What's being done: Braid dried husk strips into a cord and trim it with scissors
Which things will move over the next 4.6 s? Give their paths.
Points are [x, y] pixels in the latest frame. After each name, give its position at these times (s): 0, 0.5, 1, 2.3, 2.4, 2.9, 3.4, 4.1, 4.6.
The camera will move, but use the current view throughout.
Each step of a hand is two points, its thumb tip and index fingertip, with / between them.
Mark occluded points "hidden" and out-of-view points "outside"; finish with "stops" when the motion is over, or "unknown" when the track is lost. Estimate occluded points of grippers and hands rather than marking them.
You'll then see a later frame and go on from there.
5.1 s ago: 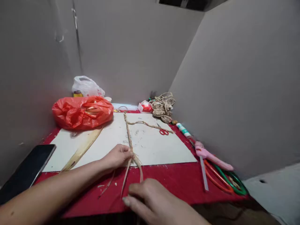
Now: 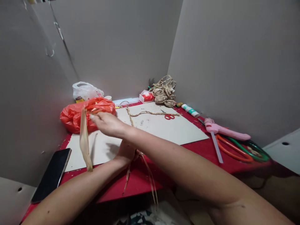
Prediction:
narrow dried husk strip: hidden [186, 148] [159, 169] [157, 174] [143, 171] [131, 172] [131, 171] [153, 177] [143, 174]
right hand: [93, 115]/[98, 125] [160, 121]/[164, 124] [145, 141]/[149, 144] [143, 143]/[142, 145] [144, 143]/[141, 146] [140, 138]/[141, 147] [143, 136]/[147, 140] [147, 146]/[150, 150] [141, 145]/[143, 152]

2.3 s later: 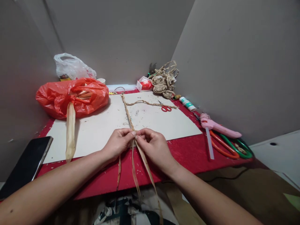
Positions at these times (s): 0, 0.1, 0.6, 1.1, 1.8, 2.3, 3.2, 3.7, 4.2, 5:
narrow dried husk strip: [149, 171] [134, 168] [121, 168] [120, 167] [145, 174] [134, 170] [132, 171] [161, 152] [157, 151] hidden
thin husk sliver: hidden hidden hidden hidden hidden hidden hidden [170, 138] [153, 173] [84, 136]
left hand: [139, 131]/[137, 139] [139, 131]/[137, 138] [138, 132]/[135, 140] [137, 132]/[134, 139] [138, 132]/[137, 138] [137, 133]/[134, 142] stops
right hand: [136, 136]/[135, 139] [138, 137]/[134, 139] [133, 131]/[134, 140] [137, 128]/[140, 133] [141, 140]/[144, 144] [134, 139]/[135, 146] [136, 137]/[140, 144] [222, 104]/[226, 117] [167, 134]/[169, 135] [112, 117]/[110, 116]

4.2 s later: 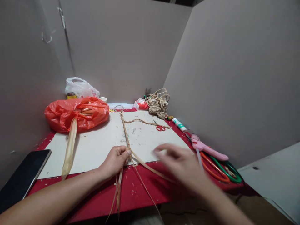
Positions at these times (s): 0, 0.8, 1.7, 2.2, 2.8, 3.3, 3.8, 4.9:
narrow dried husk strip: [152, 170] hidden [144, 187] [140, 191] hidden hidden hidden hidden
thin husk sliver: [148, 193] [97, 149] [94, 146] stops
right hand: [160, 153]/[163, 155] [114, 134]/[111, 133] [133, 153]/[137, 160] [130, 153]/[134, 161] [127, 148]/[129, 160] [126, 145]/[132, 156] [127, 147]/[132, 157] [129, 156]/[131, 159]

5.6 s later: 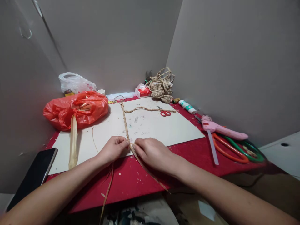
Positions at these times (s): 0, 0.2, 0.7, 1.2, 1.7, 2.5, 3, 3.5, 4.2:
left hand: [132, 141]/[127, 149] [132, 142]/[127, 150] [131, 142]/[129, 147] [131, 143]/[130, 152] [129, 149]/[128, 155] [128, 144]/[128, 148] [132, 145]/[131, 154] [131, 145]/[129, 151] [132, 147]/[127, 152]
right hand: [135, 146]/[138, 152] [132, 150]/[135, 159] [129, 161]/[140, 172] [125, 143]/[133, 153] [125, 146]/[133, 152] [126, 148]/[127, 152] [129, 149]/[132, 156] [135, 147]/[138, 156] [134, 142]/[138, 151]

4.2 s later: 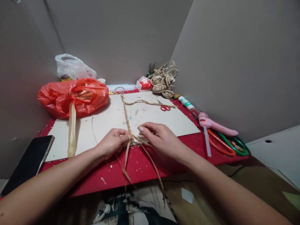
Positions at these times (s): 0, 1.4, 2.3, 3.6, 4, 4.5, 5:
thin husk sliver: [93, 131] [94, 141] hidden hidden hidden hidden hidden
left hand: [134, 137]/[129, 141] [97, 122]/[96, 122] [126, 141]/[124, 137] [131, 167]/[133, 153] [129, 139]/[127, 132] [125, 138]/[126, 144] [127, 136]/[124, 140]
right hand: [137, 131]/[140, 141] [127, 134]/[138, 140] [127, 132]/[136, 138] [127, 139]/[135, 142] [127, 135]/[134, 143] [127, 137]/[133, 144] [127, 139]/[129, 146]

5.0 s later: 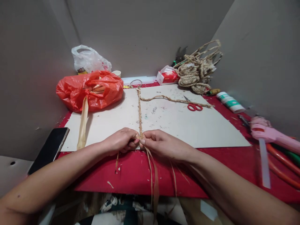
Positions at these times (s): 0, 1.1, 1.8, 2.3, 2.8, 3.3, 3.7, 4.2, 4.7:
braided husk cord: [140, 117] [136, 124] [132, 125] [133, 123] [133, 123] [131, 125] [134, 125] [139, 119] [141, 118]
wide dried husk leaf: [83, 124] [83, 124] [83, 124] [83, 124] [83, 124] [83, 124] [80, 134] [107, 177] [117, 182]
left hand: [138, 139]/[134, 143] [143, 141]/[140, 150] [142, 145]/[139, 149] [140, 144]/[141, 152] [135, 145]/[134, 146] [140, 164]/[138, 159] [82, 108]/[77, 109] [127, 146]/[125, 140] [142, 157]/[137, 150]
right hand: [138, 142]/[140, 150] [138, 146]/[142, 158] [146, 141]/[151, 148] [136, 141]/[149, 149] [134, 142]/[142, 151] [131, 146]/[142, 153] [133, 146]/[138, 152] [133, 140]/[134, 147] [134, 142]/[142, 149]

